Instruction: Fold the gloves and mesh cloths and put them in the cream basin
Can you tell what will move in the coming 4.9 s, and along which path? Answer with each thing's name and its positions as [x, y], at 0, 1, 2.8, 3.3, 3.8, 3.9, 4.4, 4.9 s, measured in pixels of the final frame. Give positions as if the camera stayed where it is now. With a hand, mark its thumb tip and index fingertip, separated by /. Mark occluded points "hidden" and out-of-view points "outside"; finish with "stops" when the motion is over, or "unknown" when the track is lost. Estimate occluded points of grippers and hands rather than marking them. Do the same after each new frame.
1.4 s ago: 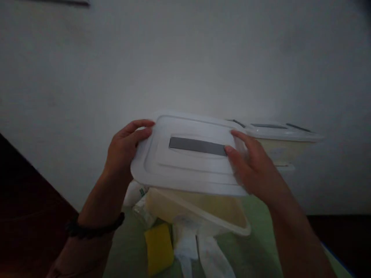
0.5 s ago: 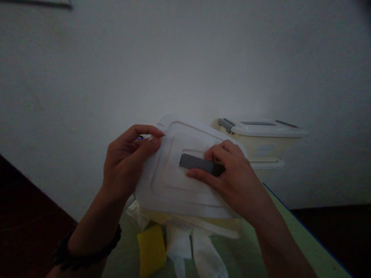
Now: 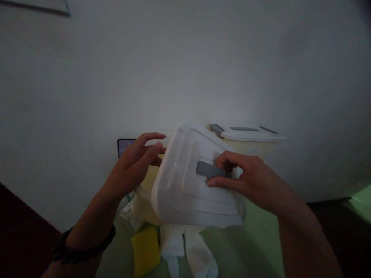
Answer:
white lid with gray handle: [200, 176] [269, 216] [239, 223] stops
cream plastic basin: [148, 193] [148, 193] [182, 168] [219, 188] [258, 211] [245, 196] [194, 172] [171, 151]
left hand: [165, 145]/[167, 140] [159, 162]/[166, 160] [143, 145]/[145, 138] [172, 154]/[172, 145] [197, 168]/[195, 157] [189, 161]/[187, 151] [157, 144]/[154, 130] [139, 140]/[133, 129]
right hand: [207, 182]/[218, 176] [258, 194]/[270, 209] unknown

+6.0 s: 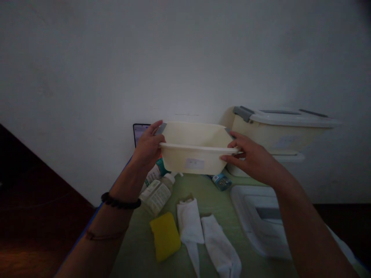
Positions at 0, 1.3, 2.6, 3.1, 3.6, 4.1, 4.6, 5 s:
cream plastic basin: [195, 148] [197, 149] [203, 149] [203, 149] [203, 149] [202, 146] [199, 132] [199, 132]
yellow and green sponge: [165, 236] [165, 236] [165, 236] [165, 236] [169, 234] [194, 184] [212, 152] [214, 145]
left hand: [166, 140]/[164, 121] [173, 135]/[175, 130] [175, 136]/[175, 129] [176, 136]/[177, 130] [176, 137]/[177, 130] [177, 135]/[180, 128] [207, 157]/[207, 143] [203, 157]/[208, 138]
right hand: [222, 157]/[226, 154] [224, 155]/[226, 155] [196, 207]/[195, 207] [193, 202]/[190, 199] [176, 253]/[159, 231] [207, 190]/[192, 180] [222, 149]/[215, 146] [217, 155]/[219, 142]

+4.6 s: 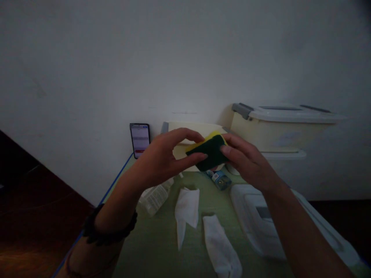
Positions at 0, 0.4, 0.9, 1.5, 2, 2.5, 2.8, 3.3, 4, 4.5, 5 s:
cream plastic basin: [194, 131] [194, 131] [194, 131] [192, 150] [200, 148] [212, 155] [214, 157] [215, 159] [213, 155] [208, 152] [206, 155]
yellow and green sponge: [208, 152] [210, 145] [211, 144] [216, 138] [206, 159] [196, 170] [195, 178] [191, 172] [186, 172] hidden hidden
left hand: [203, 158]/[203, 142] [199, 157]/[204, 137] [201, 158]/[203, 132] [172, 129]/[173, 137] [168, 141]/[162, 128] [169, 146]/[172, 135] [173, 137]/[173, 134] [176, 134]/[177, 130] [173, 133]/[172, 132] [177, 149]/[173, 136] [181, 156]/[186, 147]
right hand: [219, 149]/[211, 146] [213, 155]/[216, 141] [219, 146]/[217, 139] [220, 143]/[223, 139] [211, 161]/[215, 157] [204, 167]/[198, 152] [205, 178]/[198, 171] [198, 182]/[196, 176] [195, 176]/[192, 169] [186, 193]/[183, 195] [201, 210]/[195, 206]

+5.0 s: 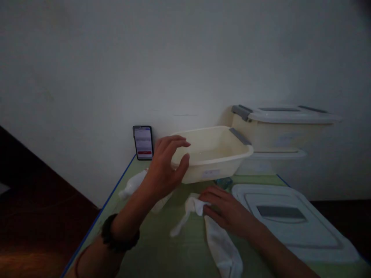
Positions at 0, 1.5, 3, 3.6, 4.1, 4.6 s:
white glove: [194, 207] [212, 219] [197, 204] [194, 211] [197, 208] [208, 209]
left hand: [184, 157]/[188, 148] [202, 228]/[197, 228] [191, 206]/[188, 194] [192, 211]/[192, 213] [189, 206]/[190, 210] [186, 215]/[185, 193]
right hand: [203, 209]/[197, 205] [210, 188]/[208, 193] [212, 196]/[213, 188] [204, 204]/[209, 213] [208, 206]/[206, 202] [216, 191]/[216, 200]

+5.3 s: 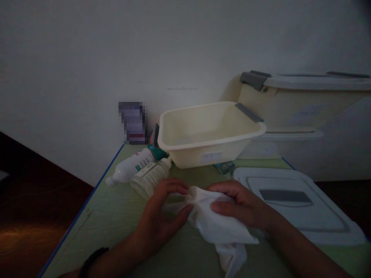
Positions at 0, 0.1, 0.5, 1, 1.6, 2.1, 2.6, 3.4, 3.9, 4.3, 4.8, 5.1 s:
white glove: [213, 217] [212, 216] [209, 215] [194, 197] [207, 192] [211, 193] [204, 204] [200, 206] [199, 212] [196, 217] [195, 220] [195, 221]
left hand: [189, 207]/[187, 194] [191, 209]/[191, 194] [194, 213]/[190, 207] [190, 197]/[181, 198] [204, 185]/[200, 188] [203, 196]/[194, 196] [199, 191]/[199, 190] [198, 186]/[190, 188] [196, 187]/[194, 178] [195, 187]/[192, 185] [194, 188]/[194, 186] [193, 189]/[195, 188]
right hand: [211, 210]/[202, 208] [209, 210]/[200, 208] [206, 199]/[201, 186] [207, 177]/[213, 178] [215, 172]/[217, 172] [223, 165]/[215, 169] [212, 175]/[211, 179] [207, 182]/[208, 180] [211, 188]/[206, 190] [210, 192]/[205, 185] [209, 195]/[206, 188] [209, 195]/[205, 190]

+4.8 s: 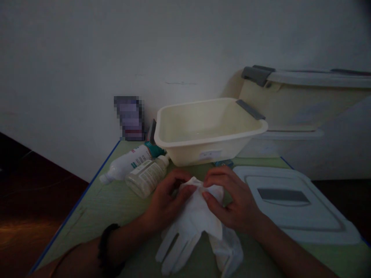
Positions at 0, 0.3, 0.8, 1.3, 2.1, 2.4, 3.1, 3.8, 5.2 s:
left hand: [191, 187]/[191, 185] [190, 188]/[192, 187] [192, 189]/[194, 185] [193, 188]/[193, 186] [194, 187]/[194, 185] [195, 187]/[196, 184] [195, 187]/[196, 186] [196, 189]/[196, 187] [197, 191]/[198, 189]
right hand: [207, 194]/[204, 188] [206, 194]/[203, 190] [204, 192]/[202, 186] [205, 194]/[202, 188] [203, 188]/[204, 185] [202, 188]/[202, 185] [202, 188]/[200, 187] [204, 184]/[205, 184] [202, 185]/[202, 185]

